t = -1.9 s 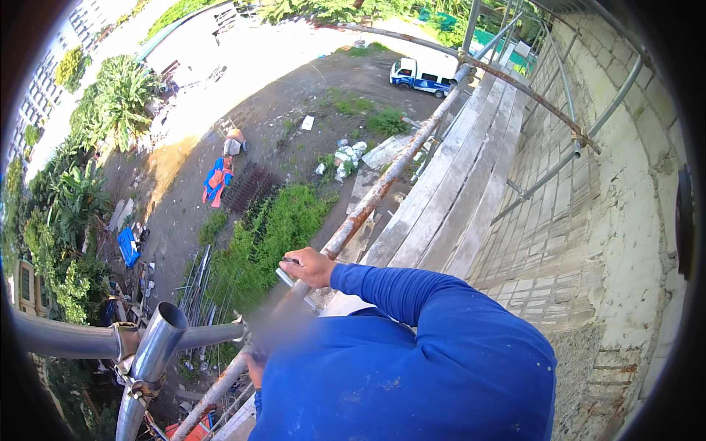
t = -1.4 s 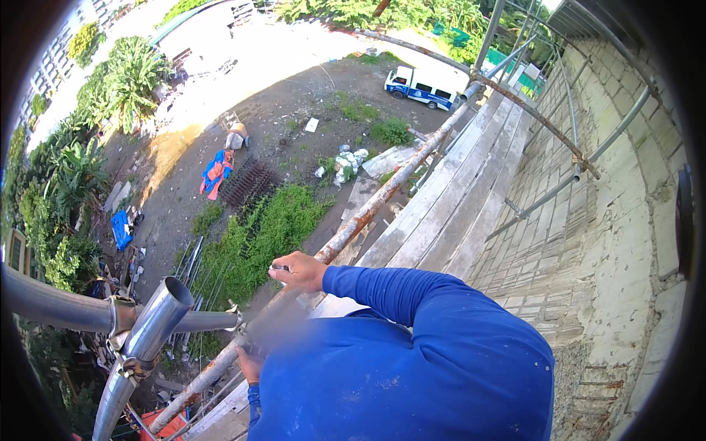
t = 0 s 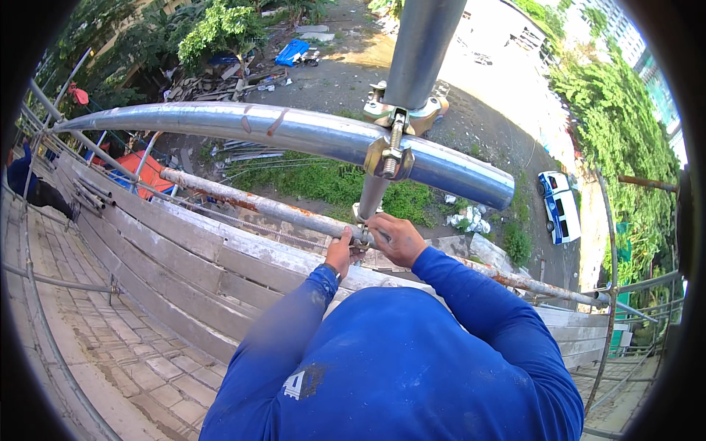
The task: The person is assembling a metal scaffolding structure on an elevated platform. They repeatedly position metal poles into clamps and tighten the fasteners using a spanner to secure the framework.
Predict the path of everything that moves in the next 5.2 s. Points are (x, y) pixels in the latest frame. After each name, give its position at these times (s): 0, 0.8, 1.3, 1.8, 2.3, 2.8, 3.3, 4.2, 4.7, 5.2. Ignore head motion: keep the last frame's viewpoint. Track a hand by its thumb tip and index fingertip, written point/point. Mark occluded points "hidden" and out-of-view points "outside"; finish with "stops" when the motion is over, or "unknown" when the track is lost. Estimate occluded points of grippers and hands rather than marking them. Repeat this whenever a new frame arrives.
metal spanner: (379, 233) (376, 224) (403, 230) (403, 247) hidden hidden hidden (362, 229) (350, 221) (337, 212)
left hand: (347, 228)/(356, 234) (353, 228)/(361, 234) (347, 257)/(353, 258) (378, 246)/(381, 249) (350, 248)/(329, 254) (355, 234)/(348, 238) (352, 239)/(350, 239) (351, 244)/(345, 243) stops
right hand: (374, 235)/(373, 227) (377, 222)/(372, 221) (433, 219)/(424, 218) (424, 248)/(421, 243) (407, 215)/(402, 212) (407, 197)/(395, 212) (404, 219)/(405, 218) (361, 223)/(356, 228) (351, 231)/(351, 230) (340, 215)/(330, 208)

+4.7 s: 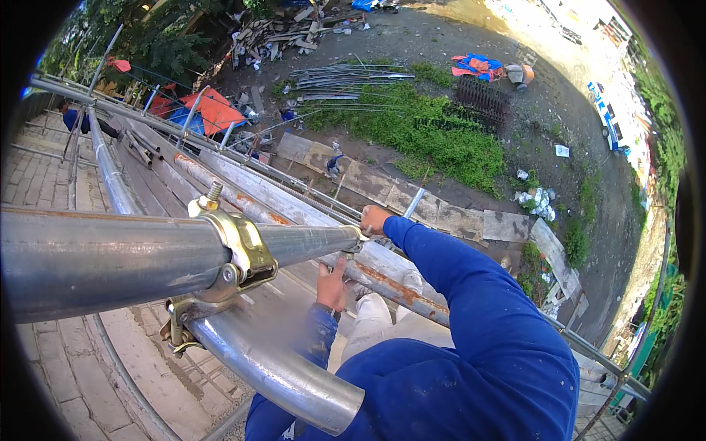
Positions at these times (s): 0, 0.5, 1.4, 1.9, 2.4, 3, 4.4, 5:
metal spanner: (359, 221) (344, 210) hidden hidden hidden (359, 183) (356, 218) (394, 251)
right hand: (363, 229)/(366, 226) (345, 215)/(340, 203) (339, 210)/(344, 210) (343, 212)/(348, 213) (341, 214)/(344, 212) (354, 183)/(360, 185) (350, 222)/(359, 219) (408, 252)/(403, 247)

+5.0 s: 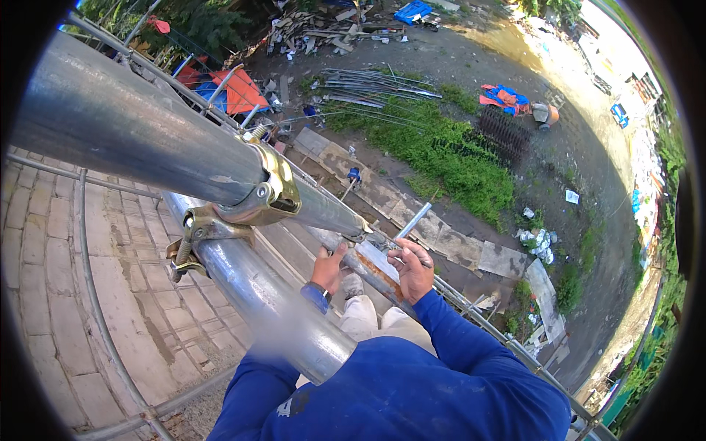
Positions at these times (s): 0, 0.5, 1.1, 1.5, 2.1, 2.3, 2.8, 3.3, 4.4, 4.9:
metal spanner: (393, 247) (402, 252) (392, 251) (394, 248) (405, 232) (408, 229) (402, 233) (417, 222) (406, 233) (399, 237)
left hand: (342, 244)/(339, 239) (343, 247)/(339, 243) (341, 249)/(336, 243) (342, 247)/(340, 240) (359, 237)/(349, 237) (362, 238)/(350, 236) (364, 240)/(353, 235) (364, 239)/(356, 236) (354, 244)/(348, 239) (358, 245)/(352, 239)
right hand: (405, 250)/(402, 244) (414, 264)/(411, 257) (404, 264)/(403, 258) (403, 261)/(403, 258) (412, 247)/(419, 250) (416, 242)/(423, 248) (411, 246)/(416, 255) (424, 240)/(429, 245) (417, 242)/(420, 244) (411, 249)/(413, 245)

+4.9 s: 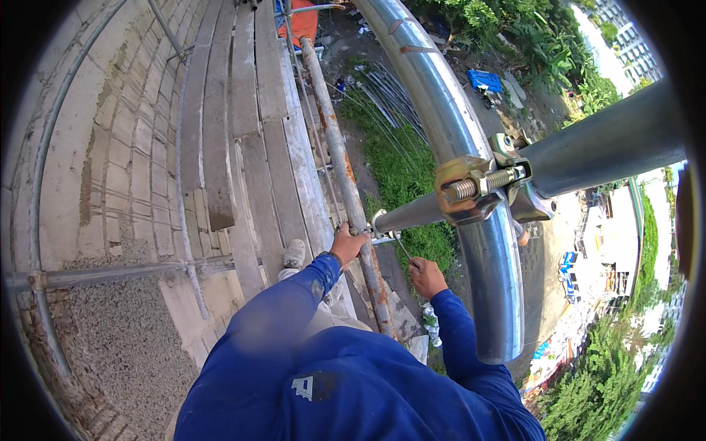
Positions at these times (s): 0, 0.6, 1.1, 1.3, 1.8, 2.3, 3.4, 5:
metal spanner: (406, 251) (404, 235) (409, 192) (395, 181) (394, 186) (391, 183) (393, 242) (412, 254)
right hand: (411, 268)/(411, 266) (419, 241)/(417, 240) (403, 197)/(409, 203) (391, 184)/(399, 192) (393, 185)/(397, 195) (390, 186)/(391, 195) (388, 244)/(389, 243) (420, 270)/(419, 268)

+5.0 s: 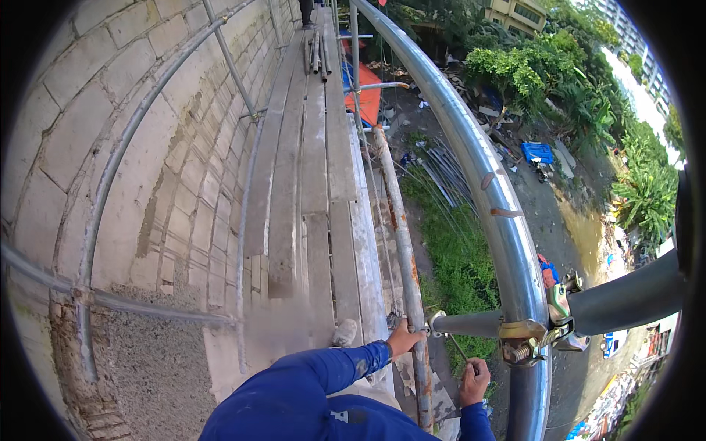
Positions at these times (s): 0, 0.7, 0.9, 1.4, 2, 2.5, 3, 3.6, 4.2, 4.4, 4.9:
metal spanner: (461, 352) (470, 305) (472, 293) hidden hidden (442, 270) (428, 262) (442, 272) (459, 285) (470, 317) (461, 304)
left hand: (425, 328)/(413, 318) (424, 335)/(411, 325) (422, 334)/(410, 322) (422, 328)/(412, 317) (413, 333)/(405, 318) (493, 339)/(500, 288) (507, 330)/(514, 303) (508, 327)/(514, 301) (500, 329)/(508, 305) stops
right hand: (467, 367)/(466, 365) (474, 324)/(477, 321) (469, 295)/(471, 296) (465, 280)/(468, 281) (454, 275)/(456, 275) (442, 270)/(441, 266) (428, 273)/(425, 267) (426, 276)/(424, 278) (458, 284)/(454, 282) (466, 314)/(464, 311) (460, 298)/(457, 292)

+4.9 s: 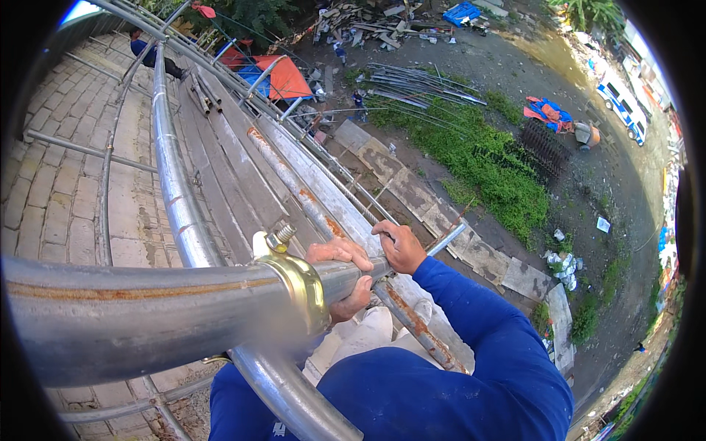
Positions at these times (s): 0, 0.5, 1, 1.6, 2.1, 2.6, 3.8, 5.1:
metal spanner: (389, 238) (374, 222) (363, 210) (404, 248) (394, 241) (377, 228) (372, 213) (390, 222)
left hand: (368, 276)/(346, 256) (365, 285)/(343, 262) (363, 282)/(340, 263) (367, 276)/(348, 257) (371, 277)/(347, 256) (367, 286)/(343, 263) (361, 286)/(323, 258) (368, 273)/(344, 249)
right hand: (383, 234)/(377, 230) (373, 221)/(375, 223) (369, 210)/(363, 211) (401, 233)/(399, 242) (384, 238)/(385, 242) (367, 227)/(364, 227) (369, 217)/(375, 222) (379, 219)/(380, 227)

